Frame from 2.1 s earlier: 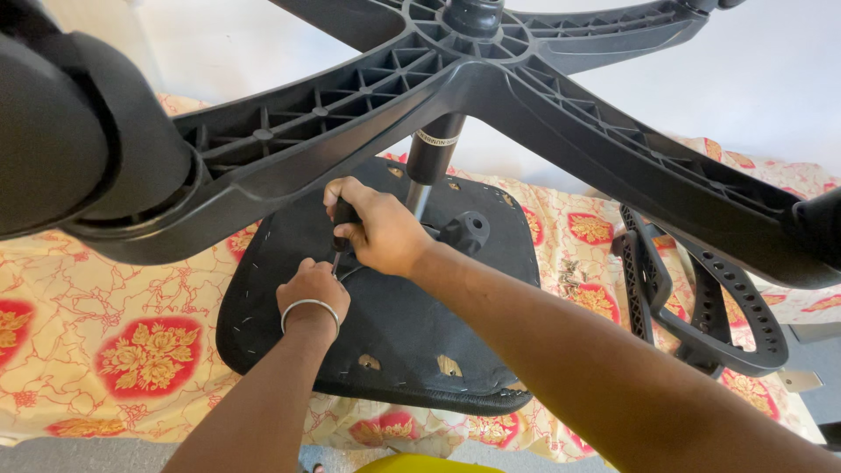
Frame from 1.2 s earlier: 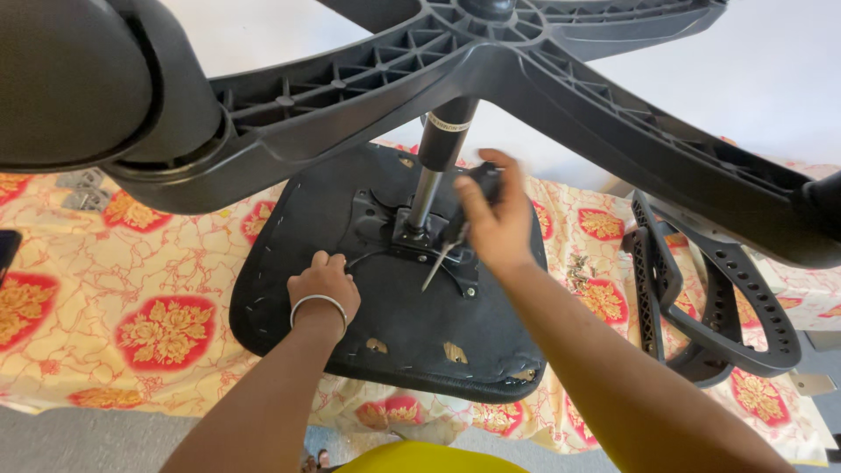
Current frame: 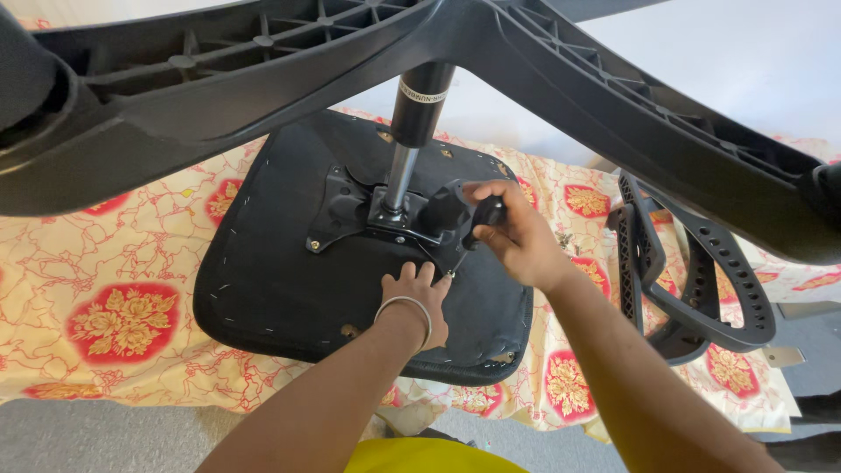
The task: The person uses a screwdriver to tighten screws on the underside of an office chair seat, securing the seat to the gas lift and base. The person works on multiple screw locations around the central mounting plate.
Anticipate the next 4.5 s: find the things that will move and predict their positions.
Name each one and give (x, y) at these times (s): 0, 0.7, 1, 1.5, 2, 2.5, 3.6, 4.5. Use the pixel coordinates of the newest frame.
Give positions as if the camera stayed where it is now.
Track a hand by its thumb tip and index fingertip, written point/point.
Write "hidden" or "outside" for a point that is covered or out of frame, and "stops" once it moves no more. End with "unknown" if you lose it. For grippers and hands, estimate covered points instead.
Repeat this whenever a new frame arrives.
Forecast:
black-handled screwdriver: (478, 230) (467, 234) (468, 239) (456, 229) (458, 222) (465, 223) (468, 237) (487, 232)
left hand: (435, 327)/(445, 276) (431, 332)/(439, 277) (433, 334)/(438, 281) (431, 332)/(442, 278) (431, 334)/(441, 279) (431, 331)/(441, 278) (430, 329)/(439, 278) (438, 353)/(439, 282)
right hand: (476, 232)/(478, 195) (458, 225)/(472, 204) (460, 241)/(467, 236) (427, 209)/(436, 231) (430, 197)/(438, 222) (446, 205)/(465, 187) (470, 236)/(473, 206) (491, 237)/(492, 208)

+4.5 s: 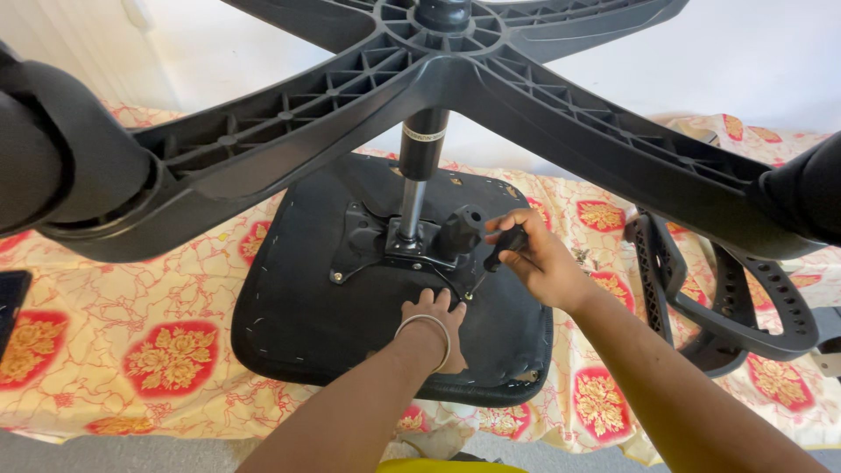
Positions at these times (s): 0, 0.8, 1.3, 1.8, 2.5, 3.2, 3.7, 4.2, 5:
black-handled screwdriver: (499, 252) (511, 249) (516, 256) (496, 250) (506, 243) (498, 245) (513, 246) (505, 252) (505, 256)
left hand: (462, 373)/(460, 303) (452, 365)/(459, 309) (450, 369)/(458, 313) (451, 369)/(455, 311) (446, 371)/(454, 318) (451, 371)/(455, 321) (453, 367)/(455, 322) (452, 370)/(456, 326) (451, 373)/(454, 332)
right hand: (504, 258)/(502, 230) (511, 248)/(519, 217) (521, 259)/(528, 225) (498, 253)/(499, 223) (506, 242)/(519, 202) (496, 247)/(507, 210) (523, 248)/(520, 212) (505, 252)/(510, 220) (508, 257)/(506, 219)

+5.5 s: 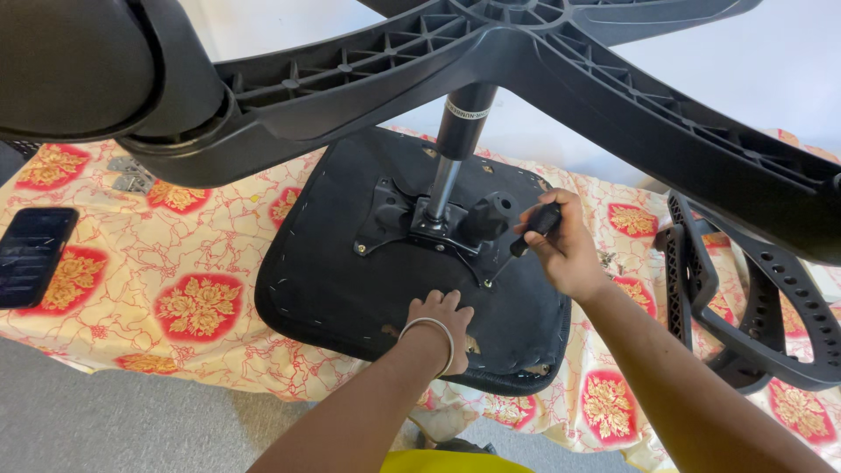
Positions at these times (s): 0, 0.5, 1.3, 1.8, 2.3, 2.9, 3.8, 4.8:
right hand: (530, 237)/(542, 202) (532, 243)/(545, 209) (536, 242)/(555, 210) (516, 233)/(542, 198) (530, 246)/(547, 203) (520, 240)/(558, 204) (535, 242)/(564, 200) (522, 250)/(560, 211)

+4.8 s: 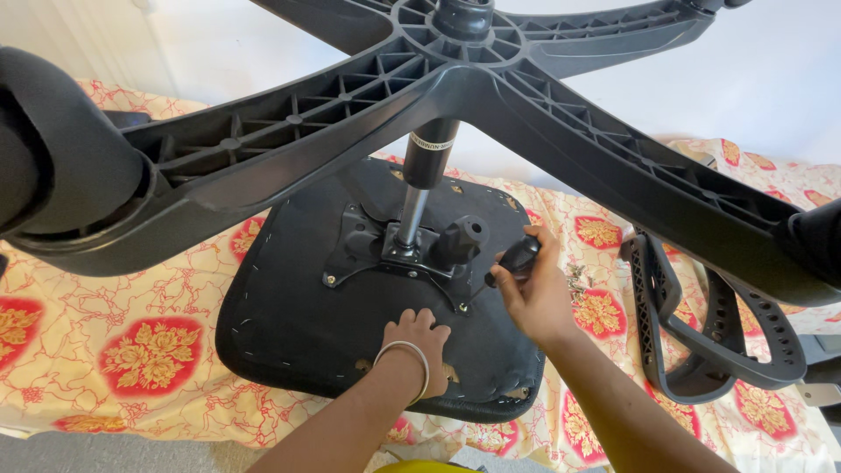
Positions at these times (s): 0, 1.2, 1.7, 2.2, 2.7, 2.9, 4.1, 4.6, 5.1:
black-handled screwdriver: (505, 267) (463, 291) (289, 271) (315, 259) (322, 258) (321, 261) (327, 266) (330, 269) (326, 282)
left hand: (440, 375)/(442, 333) (485, 312)/(473, 300) (321, 280)/(302, 291) (335, 273)/(321, 288) (329, 272)/(318, 280) (329, 275)/(325, 287) (339, 280)/(319, 285) (340, 286)/(324, 280) (333, 299)/(316, 296)
right hand: (494, 269)/(528, 228) (450, 329)/(448, 320) (469, 249)/(494, 203) (457, 258)/(477, 221) (458, 260)/(470, 221) (464, 263)/(460, 226) (450, 311)/(466, 272) (451, 319)/(462, 270) (460, 251)/(475, 222)

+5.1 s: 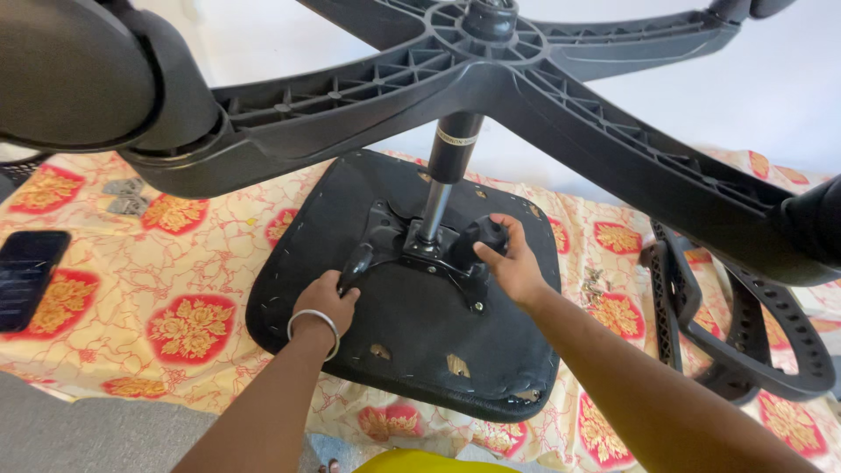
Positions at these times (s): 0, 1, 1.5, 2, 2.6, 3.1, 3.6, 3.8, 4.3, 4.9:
black-handled screwdriver: (351, 273) (346, 290) (344, 298) (344, 298) (349, 302) (352, 304) (435, 280) (441, 292) stops
black five-star chair base with casters: (486, 37) (512, 38) (474, 104) stops
black chair seat with mounting plate: (407, 284) (461, 311) (540, 273) stops
small metal screw: hidden hidden hidden hidden (569, 288) (572, 274) (487, 236) (475, 233) (460, 229) (462, 229)
left hand: (356, 290)/(341, 286) (357, 312)/(337, 299) (350, 314)/(332, 303) (348, 314)/(331, 306) (364, 308)/(335, 308) (366, 307)/(339, 310) (453, 287)/(439, 299) (458, 302)/(440, 312) stops
right hand: (479, 250)/(495, 222) (602, 237)/(566, 159) (489, 264)/(487, 259) (505, 285)/(502, 282) (565, 290)/(567, 282) (565, 271)/(564, 268) (491, 230)/(485, 231) (479, 223)/(475, 226) (461, 222)/(459, 227) (460, 225)/(457, 227)

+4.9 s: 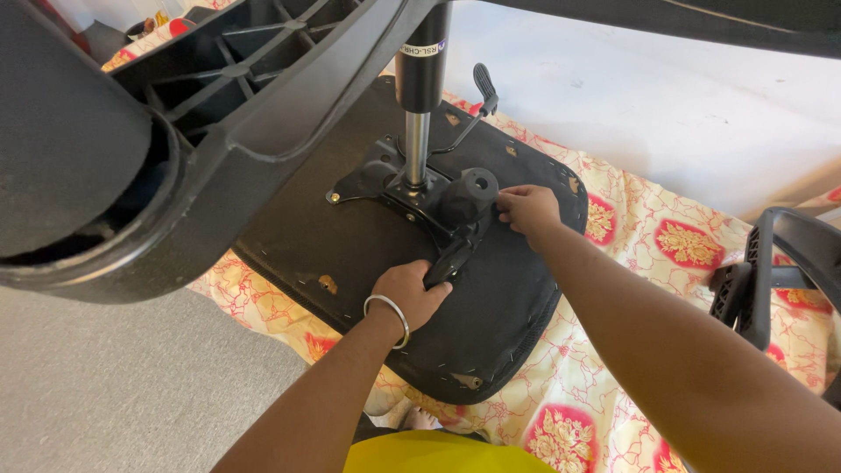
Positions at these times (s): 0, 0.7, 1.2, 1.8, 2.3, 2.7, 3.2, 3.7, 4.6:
black-handled screwdriver: (444, 265) (444, 263) (451, 261) (569, 193) (544, 168) (541, 163) (564, 160) (534, 159) (524, 152)
left hand: (447, 286)/(427, 287) (447, 287)/(430, 287) (457, 282)/(439, 281) (477, 311)/(464, 250) (474, 328)/(464, 263) stops
right hand: (498, 196)/(497, 198) (507, 208)/(505, 200) (492, 241)/(491, 227) (568, 196)/(623, 139) (539, 174)/(573, 124) (536, 164)/(569, 113) (565, 154)/(614, 112) (534, 165)/(557, 113) (521, 148)/(537, 107)

